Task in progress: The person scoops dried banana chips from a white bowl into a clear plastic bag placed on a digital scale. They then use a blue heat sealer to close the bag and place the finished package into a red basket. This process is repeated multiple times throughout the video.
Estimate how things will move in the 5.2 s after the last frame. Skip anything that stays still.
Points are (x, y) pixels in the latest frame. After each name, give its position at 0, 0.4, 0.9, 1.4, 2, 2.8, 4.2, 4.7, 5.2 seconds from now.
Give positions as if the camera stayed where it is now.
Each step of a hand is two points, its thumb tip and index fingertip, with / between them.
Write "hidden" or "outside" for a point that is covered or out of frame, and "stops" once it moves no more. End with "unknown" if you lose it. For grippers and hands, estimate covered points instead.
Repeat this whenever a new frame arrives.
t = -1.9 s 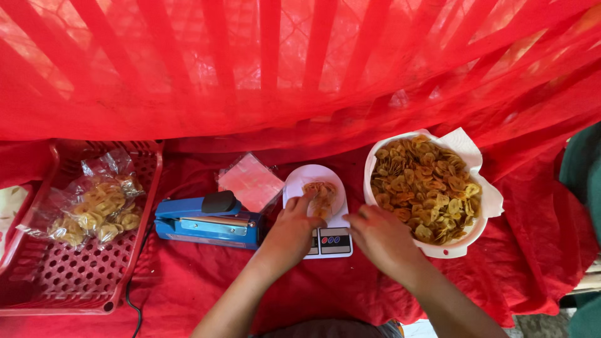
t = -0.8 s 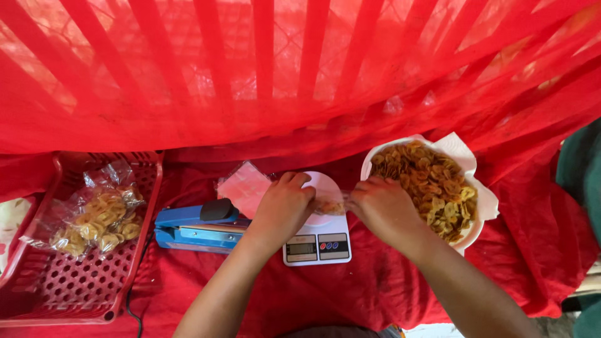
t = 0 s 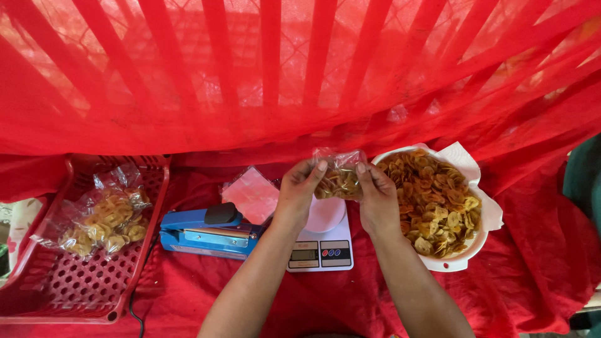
clear bag of banana chips: (338, 177) (337, 177) (339, 178) (343, 183) (342, 185) (342, 189) (329, 201) (330, 203) (321, 193)
left hand: (323, 162)/(329, 160) (315, 162)/(324, 168) (315, 160)/(324, 163) (316, 166)/(314, 150) (320, 167)/(326, 167) (327, 186)/(336, 180) (311, 169)/(316, 166) (309, 189)/(313, 187) (281, 214)/(273, 196)
right hand: (362, 166)/(351, 168) (358, 169)/(350, 166) (365, 162)/(356, 161) (361, 170)/(355, 164) (376, 167)/(365, 167) (358, 175)/(348, 170) (347, 186)/(335, 182) (349, 182)/(335, 179) (329, 175)/(319, 176)

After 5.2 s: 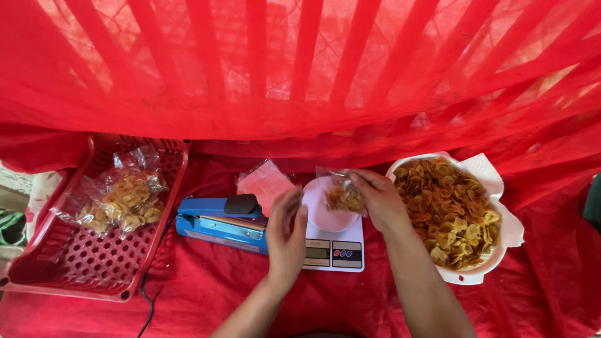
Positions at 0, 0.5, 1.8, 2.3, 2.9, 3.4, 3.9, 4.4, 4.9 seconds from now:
clear bag of banana chips: (343, 193) (231, 203) (225, 199) stops
left hand: (304, 209)/(298, 190) (208, 242)/(198, 231) (222, 234)/(211, 229) (224, 233)/(209, 224) (223, 235)/(205, 224) (223, 235)/(203, 223) (229, 235)/(202, 224) stops
right hand: (353, 176)/(342, 176) (234, 228)/(217, 220) (245, 252)/(223, 228) (231, 225)/(211, 211) (231, 219)/(219, 195) (248, 236)/(228, 220) (241, 241)/(219, 225) stops

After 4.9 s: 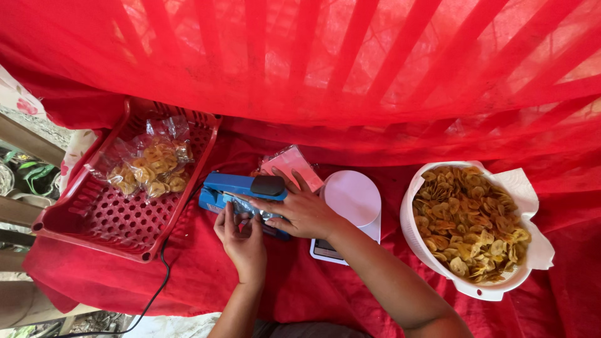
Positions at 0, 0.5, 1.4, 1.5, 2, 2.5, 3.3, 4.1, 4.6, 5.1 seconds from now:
right hand: (269, 223)/(251, 203) (265, 223)/(247, 200) (265, 231)/(249, 206) (267, 231)/(253, 207) (271, 220)/(258, 198) (262, 226)/(247, 200) (283, 176)/(275, 157) (283, 217)/(272, 198) stops

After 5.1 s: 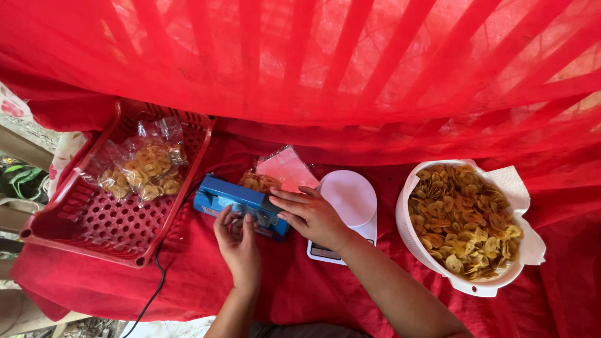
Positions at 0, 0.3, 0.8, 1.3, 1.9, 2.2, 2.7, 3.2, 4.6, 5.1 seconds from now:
clear bag of banana chips: (258, 185) (259, 186) (258, 186) (257, 184) (253, 180) (254, 183) (255, 185) (257, 187) (267, 202) (364, 211)
left hand: (249, 218)/(232, 209) (247, 216)/(241, 209) (246, 216)/(239, 210) (249, 213)/(241, 205) (250, 209)/(241, 203) (250, 210)/(237, 204) (249, 210)/(235, 206) (248, 208)/(253, 217) (260, 205)/(269, 211) (354, 192)/(359, 193)
right hand: (282, 217)/(271, 201) (281, 218)/(271, 201) (281, 218)/(270, 200) (278, 213)/(267, 193) (272, 204)/(260, 189) (276, 215)/(265, 196) (277, 220)/(268, 201) (279, 220)/(271, 202) (279, 199)/(270, 175) (353, 218)/(347, 203)

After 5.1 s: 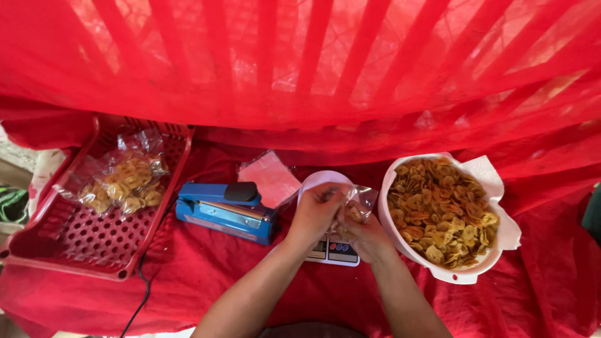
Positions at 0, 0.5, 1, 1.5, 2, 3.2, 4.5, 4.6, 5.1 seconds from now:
clear bag of banana chips: (353, 210) (356, 223) (342, 216) (129, 155) stops
clear plastic bag: hidden hidden hidden hidden (287, 173) (375, 199) (403, 199) (410, 200) (395, 193)
left hand: (342, 191)/(347, 192) (349, 214)/(353, 205) (324, 203)/(333, 199) (110, 135)/(79, 127) (296, 189)/(295, 173) (352, 197)/(363, 195) (394, 214)/(399, 207) (396, 212)/(405, 202) (393, 196)/(400, 181)
right hand: (343, 217)/(338, 202) (358, 221)/(348, 210) (361, 225)/(343, 209) (318, 207)/(311, 203) (298, 198)/(293, 194) (395, 186)/(387, 193) (413, 208)/(410, 191) (427, 217)/(425, 201) (491, 216)/(496, 213)

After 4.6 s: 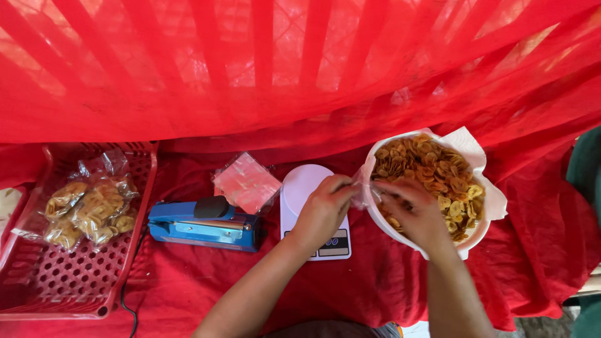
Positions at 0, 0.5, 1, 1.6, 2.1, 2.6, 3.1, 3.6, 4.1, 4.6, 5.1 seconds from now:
clear plastic bag: (362, 187) (346, 184) (351, 193) (339, 186) (342, 186) (350, 188) (341, 178) (334, 175) (343, 179) (334, 172) (344, 186)
banana chip: hidden (447, 185) (345, 181) hidden hidden hidden hidden hidden hidden hidden hidden
banana chip: hidden hidden hidden hidden (428, 175) (349, 175) hidden hidden hidden hidden hidden
banana chip: hidden hidden hidden hidden hidden hidden hidden (424, 171) (342, 167) hidden hidden
left hand: (351, 202)/(356, 191) (344, 187)/(348, 170) (342, 195)/(348, 173) (340, 191)/(346, 168) (342, 190)/(347, 167) (349, 189)/(353, 171) (340, 189)/(343, 164) (336, 177)/(338, 152) (344, 185)/(344, 167) (336, 176)/(338, 150) (347, 195)/(348, 175)
right hand: (383, 200)/(378, 185) (444, 185)/(449, 180) (353, 181)/(354, 179) (403, 183)/(404, 174) (436, 173)/(435, 167) (350, 173)/(354, 164) (386, 163)/(390, 156) (433, 176)/(433, 165) (343, 171)/(346, 161) (408, 177)/(412, 171) (347, 174)/(351, 169)

